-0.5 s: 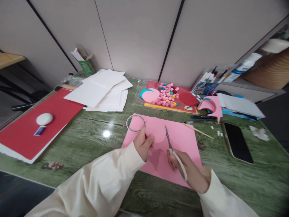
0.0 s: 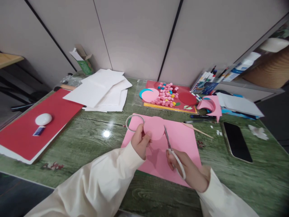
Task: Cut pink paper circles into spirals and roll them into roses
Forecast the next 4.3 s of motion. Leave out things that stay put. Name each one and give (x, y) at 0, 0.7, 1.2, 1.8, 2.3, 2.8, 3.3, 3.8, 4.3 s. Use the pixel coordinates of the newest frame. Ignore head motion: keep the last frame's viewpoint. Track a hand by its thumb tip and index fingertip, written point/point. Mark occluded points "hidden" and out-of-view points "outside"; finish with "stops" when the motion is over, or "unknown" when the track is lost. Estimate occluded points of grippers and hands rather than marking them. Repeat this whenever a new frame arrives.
left hand: (151, 131)/(150, 130) (155, 138)/(151, 132) (154, 137)/(148, 127) (155, 136)/(150, 130) (155, 138)/(152, 130) (153, 135)/(150, 131) (153, 137)/(151, 135) (152, 135)/(150, 131) (155, 136)/(151, 130)

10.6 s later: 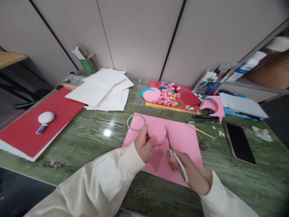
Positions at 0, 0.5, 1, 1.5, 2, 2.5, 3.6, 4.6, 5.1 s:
left hand: (156, 136)/(155, 133) (155, 135)/(155, 130) (153, 133)/(153, 127) (156, 136)/(154, 132) (155, 135)/(154, 129) stops

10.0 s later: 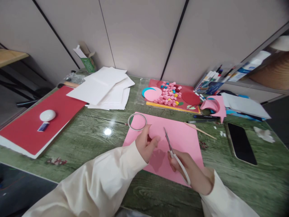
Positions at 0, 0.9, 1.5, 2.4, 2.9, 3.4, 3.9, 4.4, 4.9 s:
left hand: (160, 136)/(156, 131) (156, 133)/(155, 127) (158, 136)/(157, 130) (155, 132)/(154, 126) (159, 137)/(156, 128) (156, 134)/(155, 126) (154, 135)/(155, 127) (153, 135)/(155, 127) (152, 132)/(153, 126)

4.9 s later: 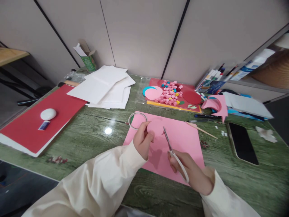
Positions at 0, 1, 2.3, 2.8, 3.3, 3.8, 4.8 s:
left hand: (153, 131)/(154, 125) (154, 133)/(155, 125) (155, 132)/(156, 124) (156, 131)/(155, 123) (160, 137)/(159, 128) (157, 134)/(158, 128) (157, 136)/(160, 128)

